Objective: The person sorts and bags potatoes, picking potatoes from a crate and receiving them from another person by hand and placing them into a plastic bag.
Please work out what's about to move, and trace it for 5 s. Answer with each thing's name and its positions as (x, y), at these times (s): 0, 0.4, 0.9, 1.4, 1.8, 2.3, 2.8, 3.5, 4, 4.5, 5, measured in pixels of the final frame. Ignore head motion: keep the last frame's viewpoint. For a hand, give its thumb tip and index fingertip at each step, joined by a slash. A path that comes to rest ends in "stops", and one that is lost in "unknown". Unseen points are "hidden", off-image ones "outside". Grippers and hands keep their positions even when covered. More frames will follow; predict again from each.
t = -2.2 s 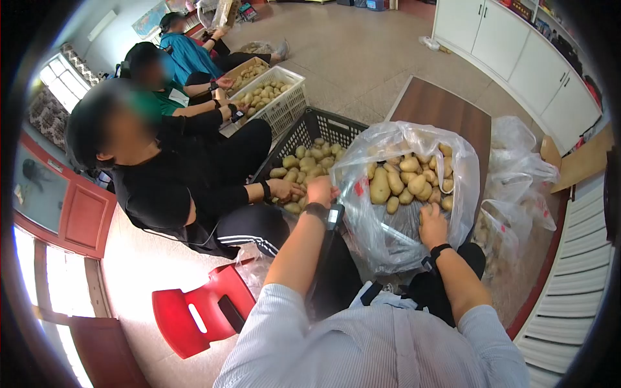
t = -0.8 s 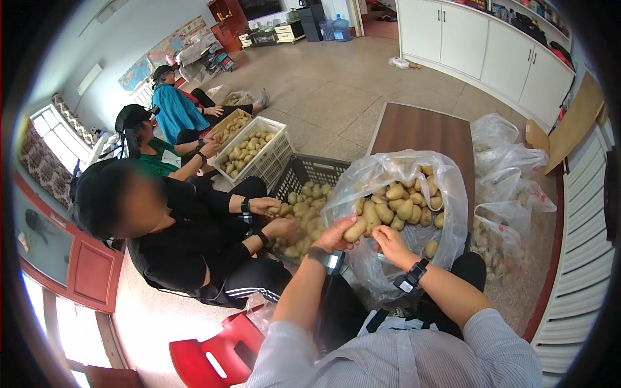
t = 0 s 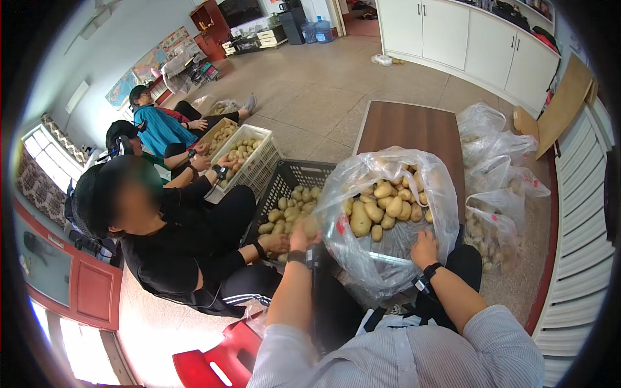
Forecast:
oblong yellow potato: (310, 226) (306, 231) (302, 236) hidden hidden hidden hidden hidden hidden hidden hidden
oval tan potato: (422, 238) (418, 238) (415, 238) (411, 243) (409, 243) (376, 239) (343, 234) (310, 231) (308, 232) (302, 235) hidden
oval yellow potato: hidden hidden hidden hidden hidden hidden hidden (372, 211) (373, 215) (383, 228) (391, 239)
left hand: (302, 220)/(308, 219) (297, 225)/(302, 229) (302, 235)/(301, 235) (301, 242)/(300, 242) (308, 236)/(304, 236) (326, 222)/(328, 223) (342, 223)/(348, 228) (304, 226)/(308, 225) (305, 229)/(310, 228) (303, 234)/(305, 237) (310, 240)/(300, 244)
right hand: (416, 246)/(421, 232) (414, 249)/(413, 239) (408, 249)/(411, 235) (408, 250)/(411, 235) (406, 249)/(408, 235) (375, 241)/(377, 242) (349, 235)/(350, 235) (381, 227)/(370, 213) (378, 229)/(370, 217) (386, 241)/(380, 232) (395, 246)/(392, 242)

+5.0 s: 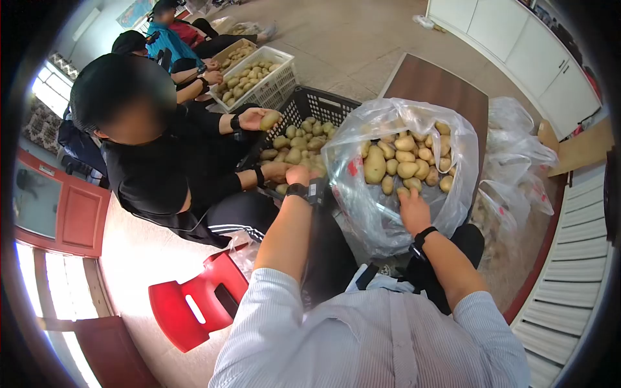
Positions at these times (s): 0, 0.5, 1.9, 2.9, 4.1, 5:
oval yellow potato: (404, 193) (404, 199) (347, 173) (315, 168) hidden hidden
left hand: (315, 173)/(303, 175) (315, 160)/(316, 159) (346, 161)/(351, 165) (320, 176)/(312, 178) (329, 157)/(329, 156) (339, 156)/(339, 157)
right hand: (406, 202)/(404, 196) (408, 206)/(410, 197) (376, 186)/(380, 181) (371, 180)/(371, 163) (376, 185)/(375, 160) (380, 172)/(383, 165)

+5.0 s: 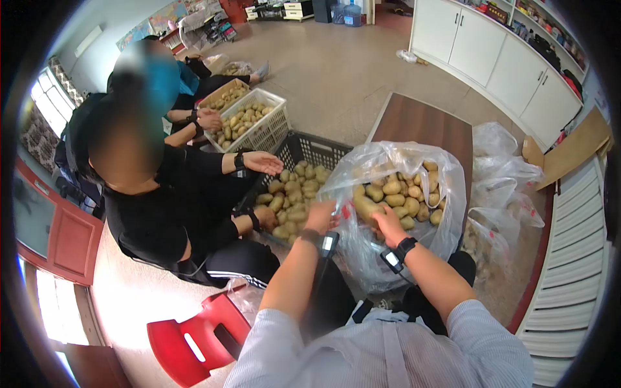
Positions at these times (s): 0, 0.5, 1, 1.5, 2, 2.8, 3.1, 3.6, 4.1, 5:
large long potato: (368, 209) (333, 209) (310, 205) (347, 186) (347, 186) (347, 186) (347, 186) (347, 186) (347, 186) hidden
left hand: (333, 201)/(333, 202) (330, 194)/(340, 199) (302, 196)/(308, 197) (329, 200)/(326, 207) (369, 238)/(359, 240) (377, 246)/(376, 254) (375, 251)/(373, 253) (376, 249)/(377, 254) (376, 244)/(376, 250) (348, 203)/(350, 202)
right hand: (373, 214)/(375, 207) (347, 206)/(342, 212) (366, 242)/(372, 233) (379, 268)/(387, 260) (388, 273)/(390, 273) (398, 254)/(402, 260) (387, 252)/(386, 260) (387, 258)/(390, 262) (386, 265)/(387, 268) (398, 250)/(398, 241)

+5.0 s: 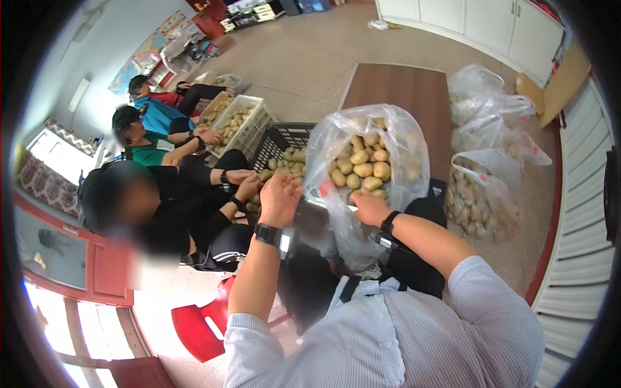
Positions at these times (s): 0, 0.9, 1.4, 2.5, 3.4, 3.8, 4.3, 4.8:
small oval potato: (355, 197) (352, 193) (345, 190) (278, 184) (273, 185) hidden hidden hidden
smooth oval potato: (377, 195) (377, 195) (377, 195) (374, 186) (374, 187) (375, 187) (349, 183) (334, 182)
left hand: (280, 174)/(285, 173) (324, 171)/(326, 175) (341, 175)/(346, 182) (288, 183)/(277, 183) (282, 183)/(273, 186) (290, 179)/(285, 178) (313, 164)/(317, 167) (325, 166)/(333, 169)
right hand: (357, 209)/(356, 201) (351, 199)/(352, 195) (336, 191)/(344, 183) (368, 197)/(367, 192) (371, 202)/(372, 197) (362, 203)/(372, 199) (340, 177)/(342, 182) (330, 171)/(335, 166)

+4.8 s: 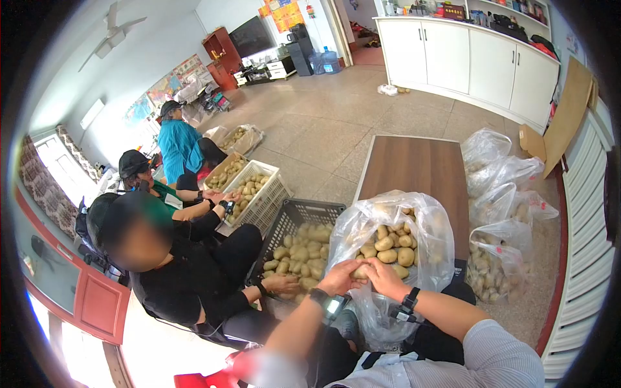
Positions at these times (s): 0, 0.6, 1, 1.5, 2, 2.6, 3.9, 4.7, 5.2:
smooth oval potato: (361, 272) (313, 260) (306, 263) hidden hidden hidden hidden hidden hidden
small tan potato: hidden (395, 266) (392, 268) (396, 269) (396, 269) (387, 270) (333, 252) (306, 260) (301, 263)
left hand: (357, 260)/(364, 263) (305, 254)/(309, 252) (300, 259)/(304, 257) (298, 260)/(299, 256) (308, 268)/(301, 272) (334, 254)/(335, 252) (331, 247)/(335, 249) (300, 253)/(308, 257) (295, 259)/(304, 262)
right hand: (365, 268)/(367, 261) (390, 280)/(389, 273) (395, 280)/(392, 274) (397, 282)/(397, 275) (396, 282)/(395, 272) (385, 276)/(388, 265) (398, 262)/(406, 254) (406, 267)/(405, 256) (404, 273)/(402, 260)

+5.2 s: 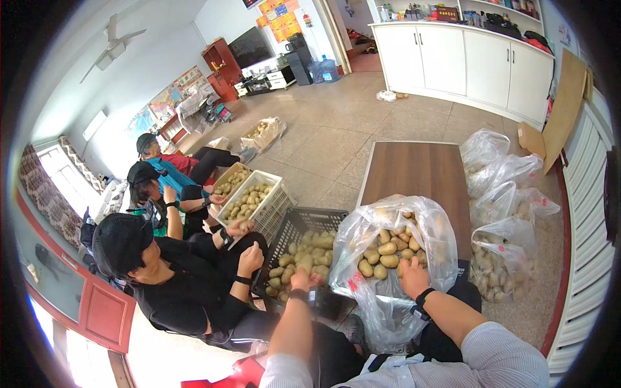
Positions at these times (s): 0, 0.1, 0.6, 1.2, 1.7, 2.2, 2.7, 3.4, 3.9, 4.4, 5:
plump yellow potato: (404, 268) (404, 268) (403, 272) (398, 266) (370, 267) (342, 263) (314, 266) (307, 271) hidden hidden hidden
small brownish potato: hidden hidden hidden hidden hidden hidden (419, 254) (416, 258) (409, 263) (391, 263) (349, 266)
left hand: (300, 266)/(309, 268) (299, 267)/(307, 269) (310, 265)/(311, 265) (325, 259)/(328, 260) (356, 261)/(359, 267) (337, 254)/(340, 257) (309, 259)/(310, 258) (311, 268)/(309, 266) (305, 268)/(307, 269) (336, 258)/(337, 260) (345, 256)/(353, 256)
right hand: (406, 276)/(404, 263) (405, 277)/(403, 263) (403, 284)/(403, 265) (391, 268)/(394, 262) (364, 269)/(371, 259) (380, 271)/(384, 256) (408, 267)/(414, 250) (409, 273)/(413, 259) (404, 272)/(407, 264) (389, 268)/(391, 257) (368, 272)/(374, 257)

